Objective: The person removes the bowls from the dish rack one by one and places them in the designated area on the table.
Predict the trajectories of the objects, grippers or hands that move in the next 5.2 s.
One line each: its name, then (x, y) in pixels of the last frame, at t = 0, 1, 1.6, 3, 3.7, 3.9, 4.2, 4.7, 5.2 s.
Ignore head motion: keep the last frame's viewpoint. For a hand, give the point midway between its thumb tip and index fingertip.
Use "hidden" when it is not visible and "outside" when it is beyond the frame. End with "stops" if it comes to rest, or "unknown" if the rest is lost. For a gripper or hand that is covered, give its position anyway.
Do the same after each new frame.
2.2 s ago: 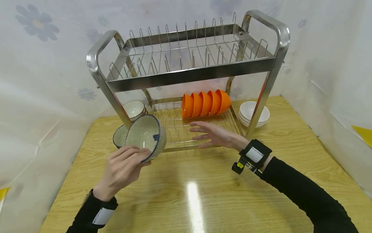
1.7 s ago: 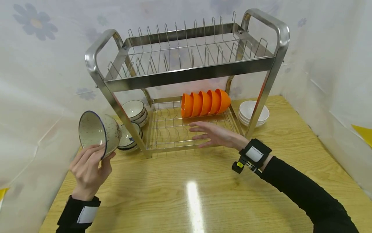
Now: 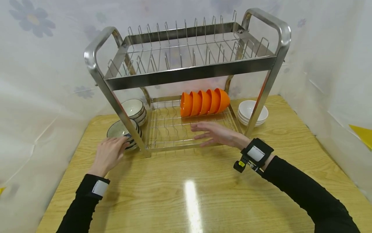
orange bowl: (186, 105) (186, 105) (186, 105) (185, 105) (182, 104) (184, 103) (190, 108) (197, 124) (198, 135)
left hand: (128, 143) (135, 145) (178, 122) (185, 106) (181, 108) (181, 109) (184, 116) (189, 130) (190, 138)
right hand: (197, 127) (202, 122) (207, 120) (204, 130) (206, 129) (208, 127) (210, 120) (208, 118) (209, 140)

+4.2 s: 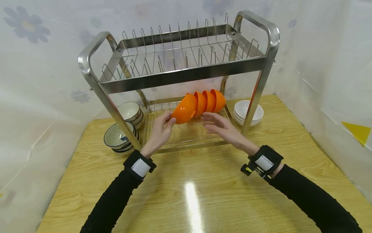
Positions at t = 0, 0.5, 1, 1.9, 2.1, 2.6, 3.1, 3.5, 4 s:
orange bowl: (185, 109) (192, 125) (193, 136) (207, 152) (216, 159) (256, 168) (261, 140) (263, 133) (254, 128)
stack of white bowls: (248, 113) (248, 113) (248, 113) (248, 113) (248, 113) (248, 113) (248, 113) (246, 111) (241, 106)
left hand: (179, 118) (185, 132) (186, 139) (182, 125) (182, 125) (183, 126) (183, 129) stops
right hand: (206, 121) (204, 119) (205, 140) (221, 166) (232, 173) (269, 169) (265, 150) (260, 147) (249, 142)

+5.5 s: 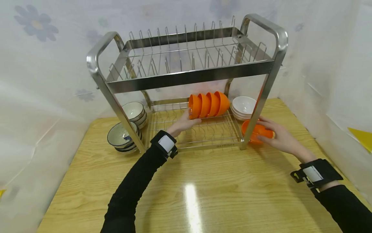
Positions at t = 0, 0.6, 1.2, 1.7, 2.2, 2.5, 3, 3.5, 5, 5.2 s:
orange bowl: (195, 106) (195, 106) (194, 106) (189, 103) (188, 104) (188, 106) (192, 114) (192, 118) (204, 130) (205, 131)
left hand: (198, 113) (197, 109) (191, 106) (186, 103) (183, 106) (183, 109) (185, 118) (185, 122) (198, 138) (199, 139)
right hand: (257, 131) (256, 130) (256, 130) (257, 130) (260, 127) (265, 125) (257, 138) (242, 136) (224, 130) (223, 134)

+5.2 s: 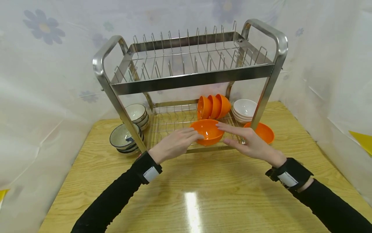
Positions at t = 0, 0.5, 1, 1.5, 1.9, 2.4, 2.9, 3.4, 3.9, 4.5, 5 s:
orange bowl: (207, 132) (210, 136) (210, 138) (214, 138) (221, 134) (229, 130) (239, 137) (246, 128) (268, 134) (271, 132) (261, 132)
right hand: (224, 135) (223, 143) (224, 147) (227, 150) (232, 148) (239, 146) (250, 153) (256, 147) (276, 156) (277, 147) (266, 144)

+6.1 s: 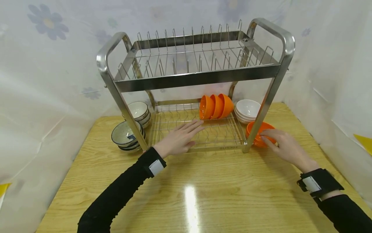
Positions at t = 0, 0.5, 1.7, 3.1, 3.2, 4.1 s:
left hand: (202, 135) (204, 133) (206, 126) (208, 116) (208, 115) (212, 108)

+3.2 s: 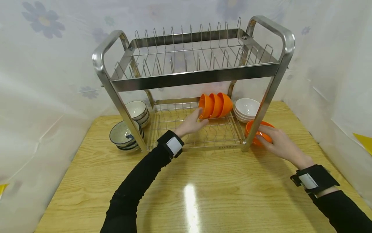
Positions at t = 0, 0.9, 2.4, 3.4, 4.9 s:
orange bowl: (206, 106) (207, 105) (201, 105) (215, 123) (226, 134)
left hand: (207, 114) (211, 107) (197, 106) (210, 135) (218, 143)
right hand: (256, 134) (256, 135) (264, 137) (237, 135) (237, 150)

